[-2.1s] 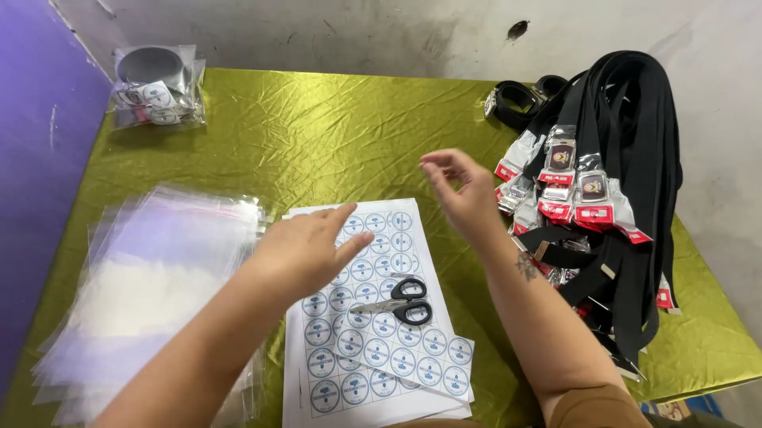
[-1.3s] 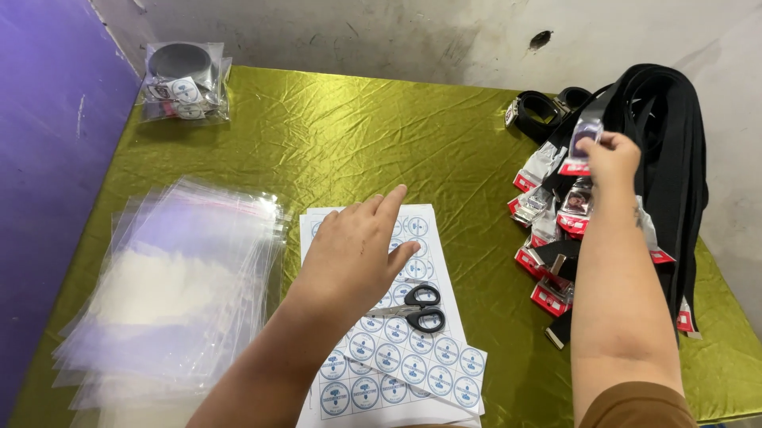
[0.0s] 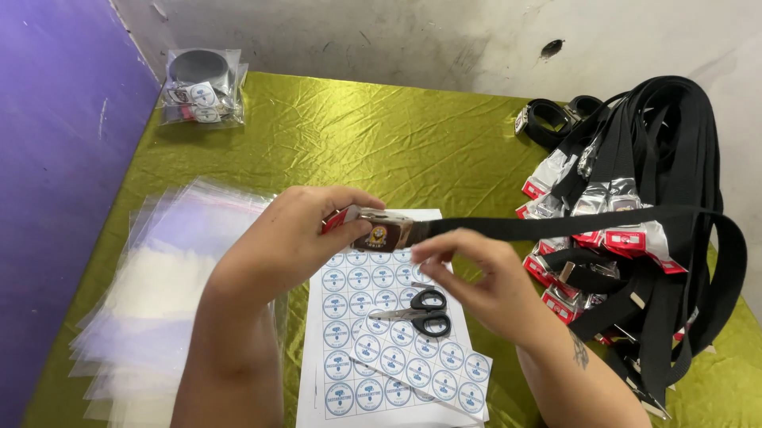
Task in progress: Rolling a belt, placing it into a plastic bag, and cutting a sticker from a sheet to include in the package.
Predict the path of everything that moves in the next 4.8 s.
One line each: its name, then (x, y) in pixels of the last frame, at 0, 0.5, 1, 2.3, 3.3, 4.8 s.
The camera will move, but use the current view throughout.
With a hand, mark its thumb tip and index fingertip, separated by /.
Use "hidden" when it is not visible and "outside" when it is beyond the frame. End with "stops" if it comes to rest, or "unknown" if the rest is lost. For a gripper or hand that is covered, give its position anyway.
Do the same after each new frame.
black belt with metal buckle and red tag: (530, 228) (469, 256) (458, 265) (439, 258) (433, 234) (424, 251)
left hand: (365, 223)/(374, 204) (361, 231)/(389, 214) (411, 267)/(421, 233) (420, 223)/(404, 259) (329, 223)/(331, 229) (387, 233)/(389, 241)
right hand: (418, 271)/(409, 250) (442, 261)/(434, 265) (426, 277)/(430, 285) (415, 263)/(419, 266) (473, 232)/(470, 237) (448, 253)/(445, 255)

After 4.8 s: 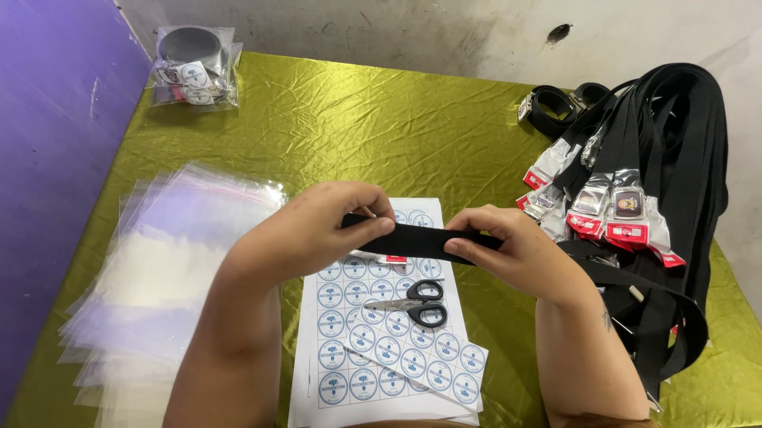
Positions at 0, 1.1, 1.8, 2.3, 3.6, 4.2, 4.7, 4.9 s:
black belt with metal buckle and red tag: (423, 243) (424, 242) (394, 222) (365, 163) (352, 234) (340, 218) (276, 236) (280, 241)
left hand: (384, 223)/(387, 231) (403, 230)/(403, 230) (352, 197)/(351, 209) (294, 122)/(312, 132) (390, 215)/(388, 224) (329, 199)/(320, 212) (415, 215)/(406, 221) (441, 236)/(435, 232)
right hand: (448, 244)/(445, 246) (460, 238)/(456, 249) (459, 239)/(460, 244) (466, 221)/(465, 226) (452, 230)/(447, 240) (470, 218)/(466, 232) (466, 226)/(465, 241) (456, 236)/(453, 247)

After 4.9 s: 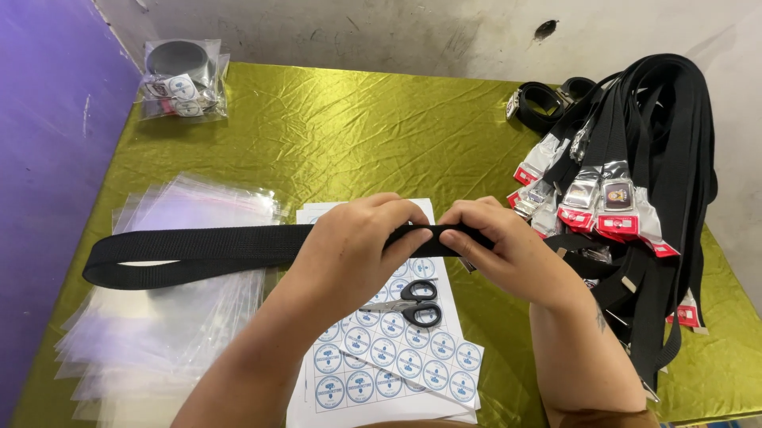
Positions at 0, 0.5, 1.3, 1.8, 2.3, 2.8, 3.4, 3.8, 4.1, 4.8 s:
black belt with metal buckle and red tag: (268, 246) (227, 244) (280, 203) (282, 204) (293, 214) (276, 246) (279, 257) (285, 256) (289, 256) (296, 260)
left hand: (426, 235)/(421, 231) (363, 226)/(359, 228) (281, 183)/(283, 196) (281, 183)/(283, 198) (324, 196)/(321, 207) (404, 241)/(404, 240) (338, 303)/(360, 283) (350, 290)/(369, 272) (362, 284)/(379, 269) (370, 281)/(374, 261)
right hand: (441, 234)/(440, 245) (450, 230)/(448, 237) (476, 215)/(472, 198) (499, 208)/(481, 184) (500, 190)/(485, 186) (485, 204)/(482, 200) (495, 192)/(501, 186) (459, 196)/(455, 188) (416, 235)/(413, 236) (423, 266)/(419, 270)

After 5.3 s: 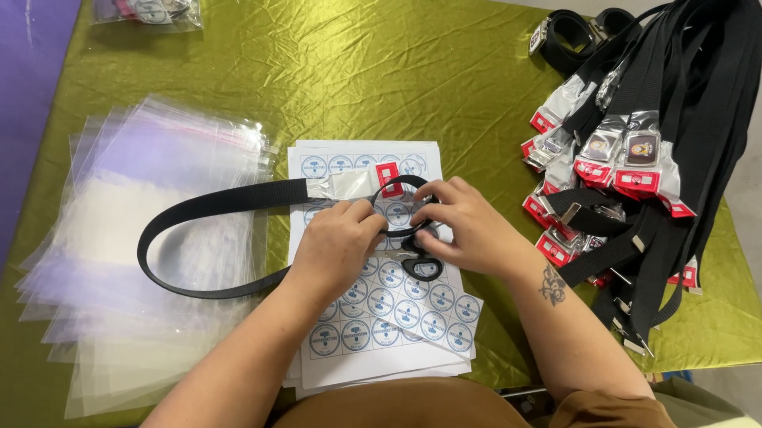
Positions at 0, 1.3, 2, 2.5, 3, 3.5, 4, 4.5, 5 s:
black belt with metal buckle and red tag: (292, 199) (324, 187) (348, 189) (357, 193) (359, 191) (368, 191) (374, 190) (378, 189) (380, 187)
left hand: (378, 229)/(381, 225) (376, 226)/(376, 222) (367, 233)/(379, 222) (370, 229)/(374, 210) (346, 219)/(355, 198) (375, 225)/(375, 220) (354, 213)/(363, 203) (359, 212)/(367, 205) (364, 213)/(372, 204)
right hand: (414, 233)/(419, 226) (399, 226)/(396, 214) (430, 193)/(425, 194) (400, 228)/(382, 224) (430, 200)/(418, 213) (395, 227)/(386, 222) (426, 210)/(413, 214) (437, 205)/(418, 207) (404, 221)/(392, 215)

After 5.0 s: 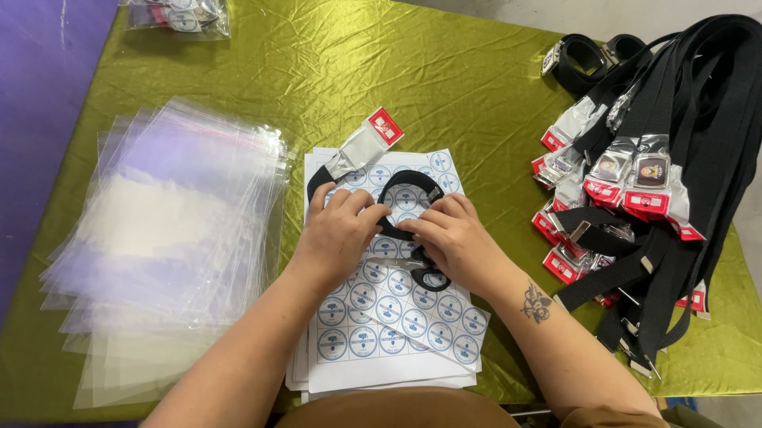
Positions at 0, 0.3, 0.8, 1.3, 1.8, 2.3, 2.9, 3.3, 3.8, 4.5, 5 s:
black belt with metal buckle and red tag: (393, 197) (392, 198) (396, 206) (398, 207) (390, 218) (385, 207) (399, 197) (401, 191) (396, 197) (398, 201) (393, 203)
left hand: (376, 222)/(384, 214) (364, 220)/(373, 203) (356, 219)/(337, 172) (369, 216)/(369, 195) (375, 213)/(367, 184) (357, 204)/(345, 176) (356, 218)/(370, 187) (358, 215)/(368, 188) (370, 230)/(386, 199) (405, 241)/(413, 195) (251, 141)/(229, 103)
right hand: (415, 232)/(404, 225) (428, 223)/(421, 226) (441, 219)/(439, 226) (438, 220)/(431, 212) (422, 204)/(428, 198) (402, 243)/(396, 224) (447, 212)/(429, 213) (416, 224)/(411, 217) (431, 231)/(422, 226) (406, 237)/(407, 208) (406, 232)/(406, 210)

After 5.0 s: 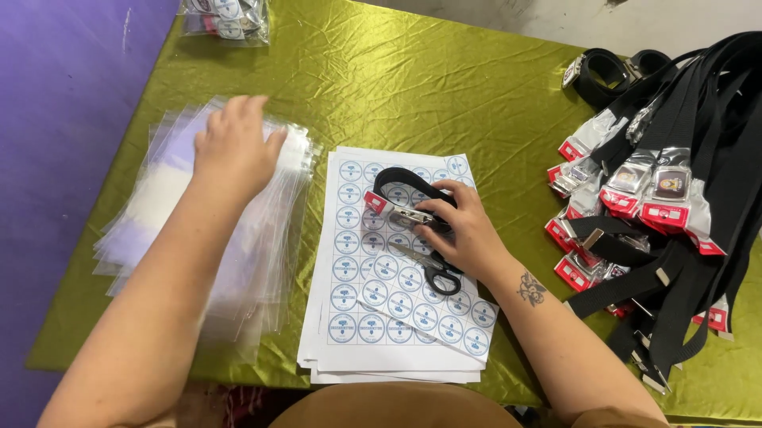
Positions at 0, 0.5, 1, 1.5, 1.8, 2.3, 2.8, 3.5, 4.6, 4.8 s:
black belt with metal buckle and red tag: (407, 200) (409, 198) (412, 198) (421, 189) (426, 190) (435, 182) (431, 182) (444, 180) (435, 194) (436, 195)
clear plastic bag: (220, 202) (207, 193) (188, 187) (356, 129) (365, 153) (359, 139) (342, 136) (345, 126) (351, 112) (348, 107)
left hand: (280, 135)/(263, 101) (244, 162)/(230, 139) (250, 159)/(248, 149) (377, 176)/(386, 171) (428, 241)/(429, 183) (378, 209)/(397, 198) (372, 187)/(384, 167) (361, 189)/(376, 153) (375, 209)/(405, 167) (378, 212)/(413, 172)
right hand: (418, 228)/(419, 207) (419, 228)/(421, 208) (419, 226)/(423, 208) (425, 216)/(433, 202) (422, 218)/(435, 205) (432, 207)/(445, 198) (432, 206)/(442, 198) (456, 211)/(458, 203) (451, 188)/(441, 206) (449, 188)/(437, 205)

